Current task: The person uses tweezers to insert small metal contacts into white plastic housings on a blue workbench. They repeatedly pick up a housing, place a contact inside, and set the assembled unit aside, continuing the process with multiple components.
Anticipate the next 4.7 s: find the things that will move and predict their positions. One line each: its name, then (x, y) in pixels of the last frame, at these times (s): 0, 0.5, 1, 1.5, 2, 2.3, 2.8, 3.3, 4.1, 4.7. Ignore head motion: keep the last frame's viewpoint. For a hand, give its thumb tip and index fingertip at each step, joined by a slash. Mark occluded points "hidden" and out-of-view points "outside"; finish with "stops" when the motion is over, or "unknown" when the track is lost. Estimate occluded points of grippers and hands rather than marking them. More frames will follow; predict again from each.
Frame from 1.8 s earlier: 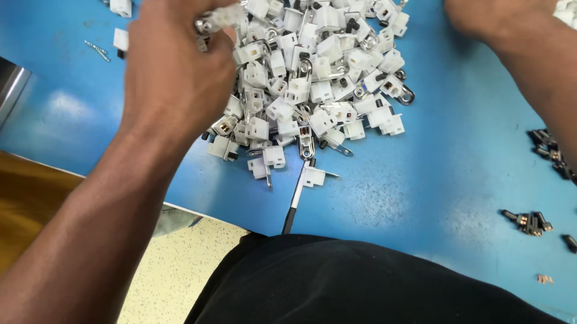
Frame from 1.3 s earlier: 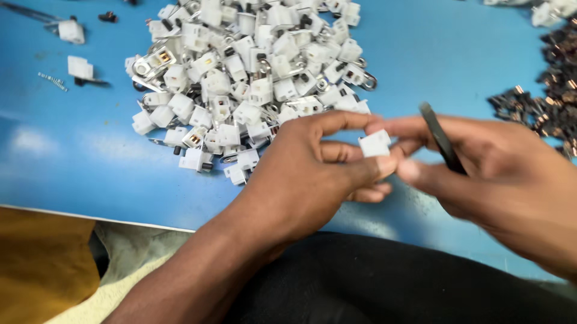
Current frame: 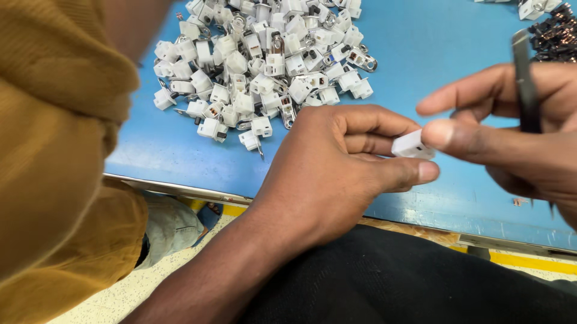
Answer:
black tweezers: (529, 112) (524, 75) (447, 76) (432, 95) (422, 107) (559, 164) (535, 147) (525, 142) (494, 84) (495, 89)
white plastic housing with metal tab: (413, 146) (413, 129) (397, 109) (219, 13) hidden hidden hidden hidden hidden hidden
white plastic housing with metal tab: hidden hidden hidden hidden (386, 104) (388, 132) (395, 162) (407, 161) (396, 118) (384, 108)
black and copper contact: (455, 128) (423, 123) hidden hidden hidden hidden hidden hidden hidden hidden
black and copper contact: hidden hidden hidden hidden hidden hidden hidden hidden (416, 105) (386, 101)
left hand: (434, 174)/(424, 143) (437, 158)/(422, 132) (431, 117)/(424, 93) (230, 24)/(223, 36) (396, 67)/(380, 86) (398, 140)/(385, 134) (416, 180)/(405, 167) (431, 181)/(419, 164) (407, 127)/(395, 131) (410, 119)/(394, 110)
right hand: (438, 132)/(436, 113) (526, 98)/(507, 41) (441, 61)/(412, 80) (453, 2)/(460, 12) (399, 141)/(410, 115) (514, 158)/(526, 140) (491, 162)/(496, 135) (481, 153)/(489, 155) (439, 80)/(429, 111) (519, 21)/(474, 35)

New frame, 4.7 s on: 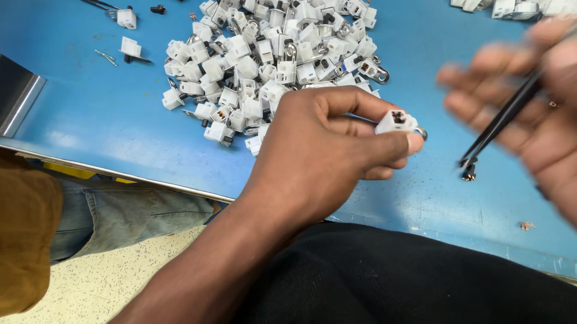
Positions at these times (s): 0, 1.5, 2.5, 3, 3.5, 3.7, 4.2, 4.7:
black tweezers: (509, 110) hidden (543, 92) (476, 129) (484, 35) (442, 70) (436, 48) (430, 148)
white plastic housing with metal tab: (397, 123) (235, 38) hidden hidden hidden hidden hidden hidden
white plastic housing with metal tab: hidden hidden (405, 150) (390, 111) (416, 101) (408, 105) (265, 31) hidden
white plastic housing with metal tab: hidden hidden (419, 54) (419, 54) (419, 54) (419, 54) (419, 55) (380, 128)
black and copper contact: hidden hidden (467, 123) (450, 112) (423, 95) (415, 95) hidden hidden
black and copper contact: hidden hidden (481, 168) (481, 168) (481, 168) (481, 168) (481, 168) (461, 151)
left hand: (423, 137)/(406, 125) (270, 27)/(257, 1) (434, 166)/(418, 154) (416, 119)/(409, 115) (446, 121)/(428, 122) (438, 117)/(420, 129) (300, 47)/(258, 14) (397, 128)/(389, 114)
right hand: (539, 44)/(491, 54) (434, 5)/(446, 6) (471, 112)/(468, 111) (414, 107)/(413, 96) (528, 12)/(454, 9) (469, 9)/(397, 33) (425, 62)/(439, 45) (415, 170)/(409, 133)

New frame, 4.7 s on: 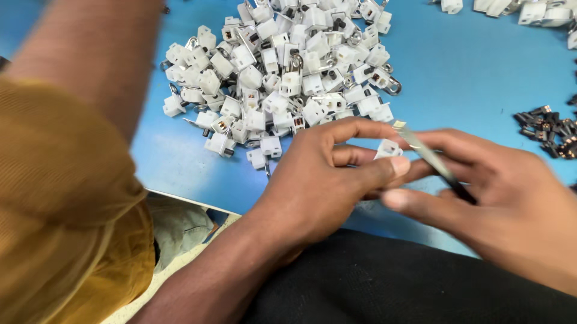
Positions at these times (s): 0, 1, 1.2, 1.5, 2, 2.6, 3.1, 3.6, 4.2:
black tweezers: (442, 169) (528, 112) (501, 118) (488, 109) (468, 128) outside (509, 181) hidden hidden
white plastic housing with metal tab: (389, 151) (405, 157) (407, 157) (399, 156) (408, 146) (251, 24) hidden hidden hidden
white plastic housing with metal tab: (452, 5) (452, 5) (452, 5) (452, 5) (452, 5) (448, 3) (406, 200) (447, 214) (447, 199)
black and copper contact: (477, 180) (431, 140) (424, 153) (412, 153) hidden hidden hidden hidden hidden
left hand: (407, 157)/(399, 135) (446, 178)/(429, 148) (438, 181)/(423, 156) (430, 177)/(411, 153) (429, 169)/(416, 160) (277, 27)/(254, 4) (420, 211)/(412, 191) (448, 227)/(445, 213) (467, 228)/(451, 204)
right hand: (424, 192)/(421, 151) (442, 140)/(444, 126) (439, 151)/(438, 139) (470, 98)/(451, 91) (505, 98)/(432, 101) (443, 13)/(465, 2) (469, 195)/(465, 186) (558, 223)/(559, 225) (555, 222)/(556, 218)

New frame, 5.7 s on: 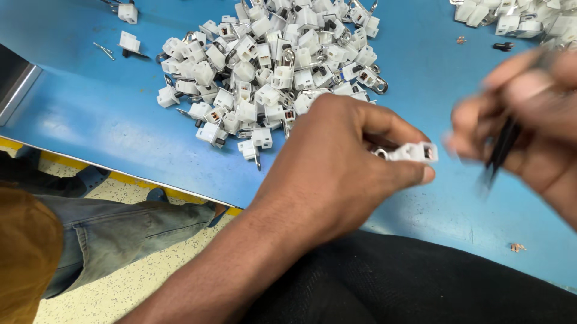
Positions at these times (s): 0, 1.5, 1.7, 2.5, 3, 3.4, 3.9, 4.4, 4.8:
black tweezers: (507, 135) (533, 40) (477, 26) (566, 205) (552, 171) (555, 191) (572, 277) outside (569, 185)
white plastic housing with metal tab: hidden hidden hidden hidden hidden hidden (472, 110) (536, 84) (571, 113)
bunch of black and copper contacts: hidden hidden hidden hidden hidden hidden (567, 130) (567, 130) (569, 143)
left hand: (425, 175)/(416, 157) (414, 15)/(409, 0) (392, 25)/(395, 4) (476, 54)/(483, 39) (471, 65)/(453, 52) (491, 32)/(460, 26) (487, 122)/(467, 99) (543, 85)/(547, 75) outside
right hand: (501, 72)/(471, 98) (487, 73)/(494, 66) (445, 38)/(451, 35) (506, 214)/(511, 214) (507, 174)/(507, 177) (554, 188)/(538, 178) outside outside (564, 205)/(565, 197)

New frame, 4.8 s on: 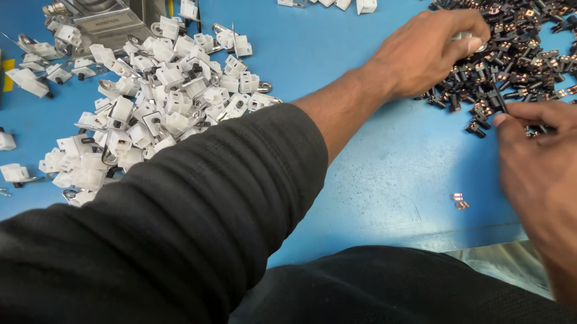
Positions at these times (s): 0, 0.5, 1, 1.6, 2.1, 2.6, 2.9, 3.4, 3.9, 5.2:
black tweezers: (500, 103) (462, 122) (500, 130) (529, 159) (507, 133) (443, 153) (371, 175) (355, 123) hidden (337, 39)
white plastic housing with metal tab: (469, 40) (416, 80) (414, 79) (312, 166) (333, 187) (295, 193) (270, 213) (275, 201) (280, 190) (234, 156)
bunch of black and copper contacts: (473, 76) (429, 119) (427, 125) (398, 117) stops
left hand: (479, 40)/(482, 33) (425, 83)/(430, 76) (430, 81)/(433, 70) (343, 163)/(335, 157) (355, 198)/(348, 180) (309, 215)/(312, 186) (289, 243)/(285, 215) (309, 223)/(306, 204) (300, 215)/(299, 180) (254, 163)/(241, 145)
right hand: (502, 125)/(502, 115) (484, 145)/(486, 136) (519, 161)/(522, 152) (523, 130)/(514, 121) (459, 154)/(470, 140) (452, 134)/(460, 128) (310, 204)/(310, 196) (315, 168)/(320, 152) (322, 64)/(320, 41) (338, 29)/(334, 43)

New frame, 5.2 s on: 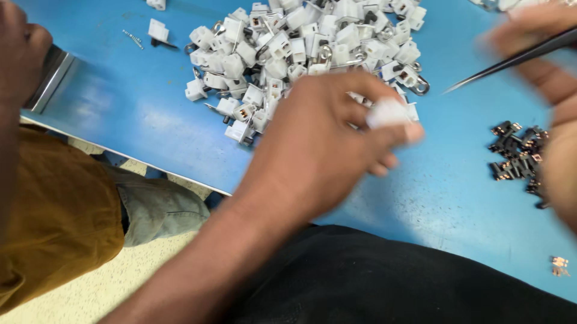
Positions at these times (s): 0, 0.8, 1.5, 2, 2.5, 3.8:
black tweezers: (523, 57) (533, 144) outside (523, 110) (547, 77) hidden
white plastic housing with metal tab: hidden (420, 137) (444, 128) (433, 137) (435, 128) hidden
black and copper contact: hidden hidden (478, 93) (462, 106) (441, 124) hidden
left hand: (418, 128)/(392, 108) (419, 113)/(412, 148) (458, 147)/(442, 135) (446, 158)/(436, 148) (448, 146)/(435, 137) (309, 38)/(286, 4)
right hand: (539, 47)/(510, 60) (466, 143)/(471, 131) (510, 81)/(480, 101) (465, 126)/(459, 105) (563, 31)/(535, 27) unknown

